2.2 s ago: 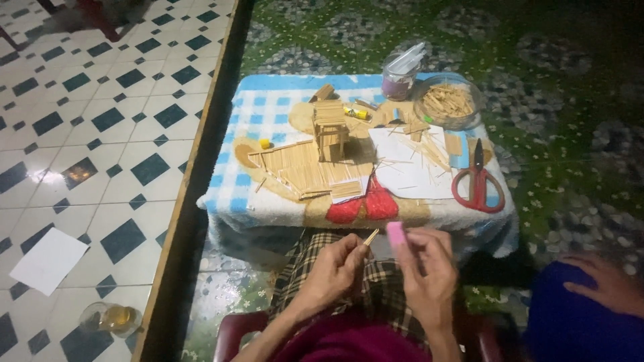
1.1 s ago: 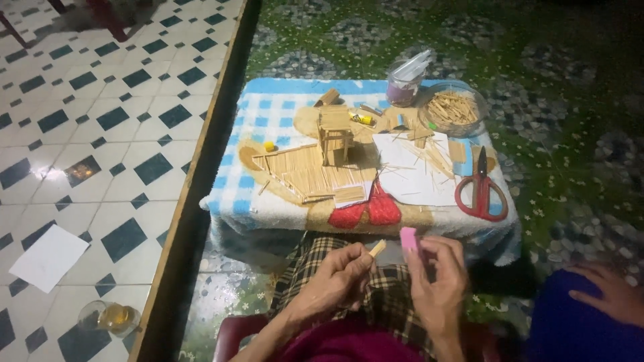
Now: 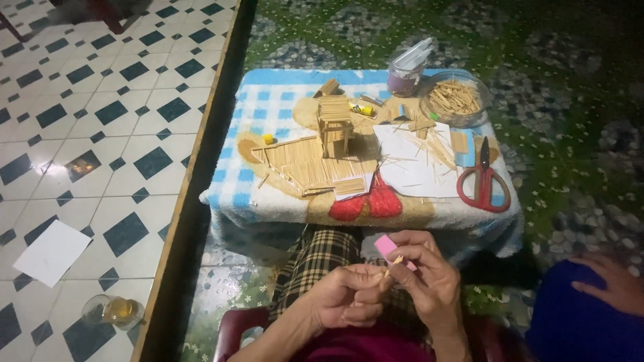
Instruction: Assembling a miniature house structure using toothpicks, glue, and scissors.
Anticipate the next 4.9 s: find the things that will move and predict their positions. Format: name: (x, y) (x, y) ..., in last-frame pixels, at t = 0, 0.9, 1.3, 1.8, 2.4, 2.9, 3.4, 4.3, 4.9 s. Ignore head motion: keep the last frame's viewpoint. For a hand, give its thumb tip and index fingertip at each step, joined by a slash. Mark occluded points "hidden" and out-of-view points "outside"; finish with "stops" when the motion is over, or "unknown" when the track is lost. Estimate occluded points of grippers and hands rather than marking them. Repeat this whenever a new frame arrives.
pink rectangular block: (389, 249) (412, 240) (390, 246) (409, 242) (378, 247) (416, 242) (384, 251) (381, 255) (396, 255)
small bundle of toothpicks: (391, 266) (380, 250) (373, 250) (372, 246) (367, 252) (373, 248) (370, 250) (368, 257) (373, 248)
left hand: (378, 275)/(380, 283) (374, 262)/(377, 272) (370, 260)/(374, 267) (363, 259)/(373, 264) (368, 258)/(370, 269) (367, 259)/(369, 270) (366, 260)/(367, 270) (366, 262)/(364, 276) (368, 262)/(370, 272)
right hand: (391, 268)/(388, 259) (414, 255)/(412, 247) (391, 254)/(403, 246) (403, 253)/(420, 243) (382, 256)/(395, 244) (409, 256)/(422, 243) (387, 265)/(397, 250) (380, 263)/(392, 253) (394, 263)/(404, 253)

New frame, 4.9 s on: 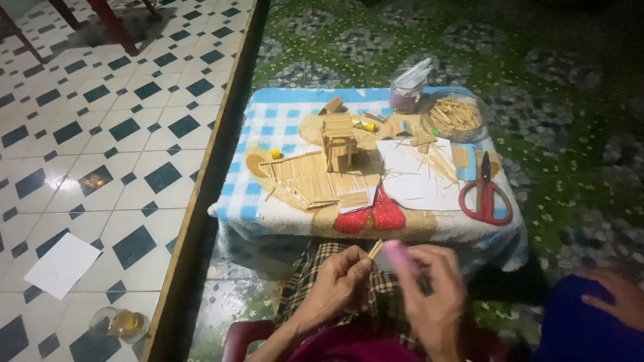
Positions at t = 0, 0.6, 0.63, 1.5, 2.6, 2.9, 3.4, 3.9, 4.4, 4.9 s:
pink rectangular block: (397, 257) (408, 260) (417, 257) (402, 250) (429, 159) (423, 151) stops
small bundle of toothpicks: (374, 250) (383, 268) (381, 265) (375, 249) (359, 190) (361, 169) (373, 167) (363, 160) (361, 161) (372, 159)
left hand: (370, 263)/(373, 273) (375, 271)/(376, 286) (374, 269)/(374, 283) (367, 262)/(373, 271) (357, 197)/(360, 208) (360, 177)/(364, 184) (368, 172)/(371, 178) (361, 165)/(365, 173) (360, 165)/(369, 168) (370, 165)/(377, 167)
right hand: (395, 264)/(405, 255) (414, 262)/(402, 246) (423, 261)/(410, 246) (401, 259)/(408, 250) (435, 158)/(436, 155) (407, 154)/(406, 149) (382, 171)/(384, 162) (393, 170)/(393, 164) (390, 184)/(390, 184) (383, 190)/(381, 190)

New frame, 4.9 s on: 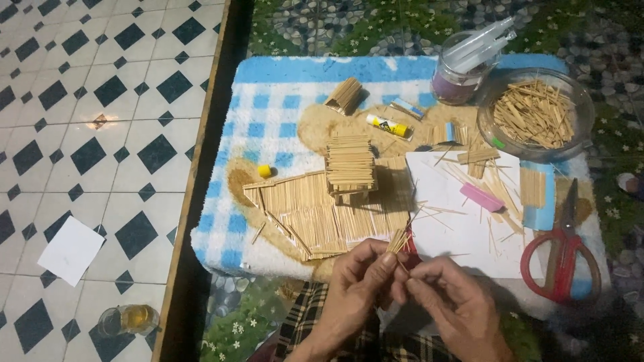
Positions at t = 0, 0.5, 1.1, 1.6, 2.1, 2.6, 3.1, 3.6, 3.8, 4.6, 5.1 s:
small bundle of toothpicks: (395, 244) (411, 239) (426, 256) (431, 271) (439, 280) (437, 265) (430, 261) (432, 260) (430, 260) (443, 261) (448, 259)
left hand: (392, 258)/(403, 260) (410, 256)/(419, 258) (422, 268)/(431, 274) (422, 282)/(429, 279) (434, 268)/(445, 230) (446, 275)/(454, 276) (431, 253)/(440, 258) (435, 256)/(435, 267) (434, 254)/(438, 266) (447, 268)/(450, 273) (449, 263)/(453, 266)
right hand: (411, 288)/(407, 286) (439, 279)/(435, 268) (458, 277)/(442, 265) (448, 288)/(433, 260) (444, 292)/(431, 298) (439, 285)/(417, 288) (425, 300)/(449, 284) (429, 292)/(444, 280) (432, 296)/(434, 282) (446, 295)/(434, 293) (448, 293)/(467, 288)

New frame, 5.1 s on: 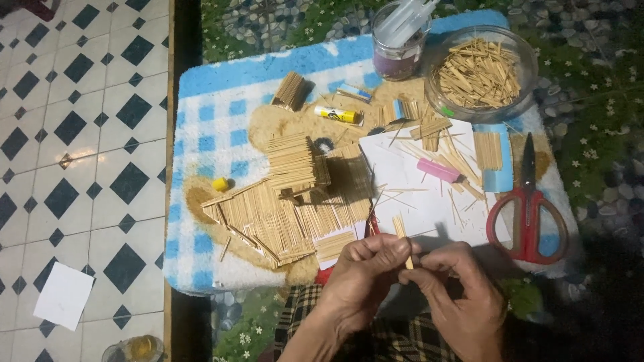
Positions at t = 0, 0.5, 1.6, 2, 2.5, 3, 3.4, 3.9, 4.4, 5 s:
small bundle of toothpicks: (404, 241) (410, 233) (411, 245) (421, 263) (436, 275) (441, 283) (447, 283) (445, 284) (447, 288) (428, 282)
red-handled scissors: (527, 200) (527, 200) (502, 285) (495, 312) (479, 306) (478, 306) (482, 307) (484, 306) (489, 310) (489, 313)
left hand: (402, 246)/(408, 248) (417, 249)/(423, 254) (409, 264)/(420, 261) (418, 276)/(421, 279) (423, 294)/(428, 292) (424, 300)/(439, 300) (434, 299)/(447, 299) (431, 302)/(446, 299) (423, 301)/(448, 301) (416, 296)/(425, 298)
right hand: (410, 275)/(426, 267) (436, 265)/(458, 249) unknown

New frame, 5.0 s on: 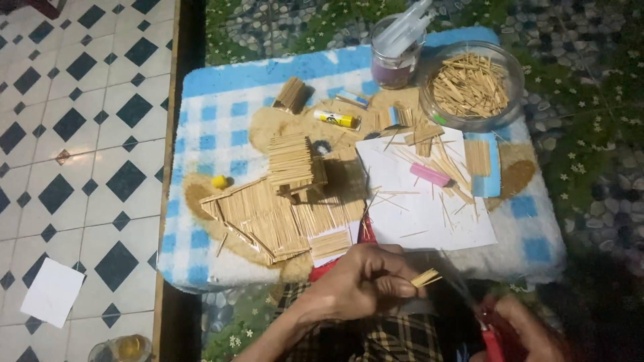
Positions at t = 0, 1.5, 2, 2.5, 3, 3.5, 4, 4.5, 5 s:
small bundle of toothpicks: (424, 279) (281, 309) (230, 324) (256, 334) (276, 340) (296, 339) (277, 335) (283, 337) (270, 331)
red-handled scissors: (482, 315) hidden hidden (551, 218) (544, 220) stops
short toothpick piece: hidden hidden hidden hidden hidden hidden (312, 328) (311, 342) (315, 334)
left hand: (411, 291)/(420, 294) (285, 326)/(291, 327) (233, 346)/(246, 333) (261, 353)/(263, 342) outside/(291, 350) outside/(302, 359) (283, 356)/(294, 347) (290, 360)/(300, 344) (278, 349)/(286, 341)
right hand: (471, 359)/(476, 317) (339, 223)/(303, 244) unknown

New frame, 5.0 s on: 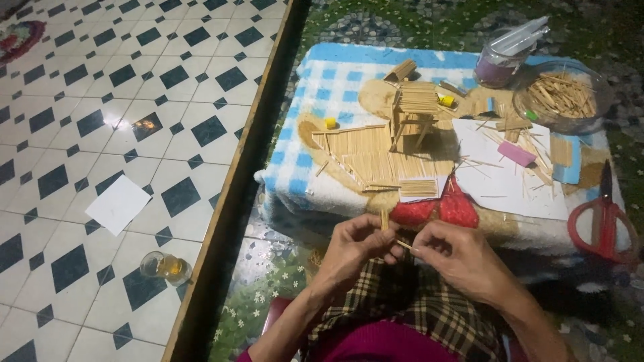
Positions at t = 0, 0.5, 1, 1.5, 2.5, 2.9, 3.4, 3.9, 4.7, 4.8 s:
small bundle of toothpicks: (384, 220) (397, 199) (417, 176) (408, 243) (401, 284) (403, 274) (403, 270) (402, 266) (397, 267) (395, 252)
short toothpick piece: (406, 245) (413, 210) (428, 190) (481, 132) (420, 85) stops
left hand: (391, 233)/(394, 232) (405, 212)/(409, 210) (427, 186)/(424, 189) (411, 251)/(408, 254) (390, 288)/(396, 290) (397, 278)/(400, 282) (401, 279)/(400, 279) (400, 273)/(400, 275) (389, 273)/(392, 275) (384, 254)/(389, 257)
right hand: (417, 254)/(419, 253) (424, 230)/(421, 226) (436, 208)/(433, 208) (487, 145)/(488, 137) (445, 85)/(438, 86) (443, 88)/(436, 85) (438, 89)/(435, 88) (440, 86)/(436, 88) (469, 99)/(463, 90) (466, 116)/(462, 106)

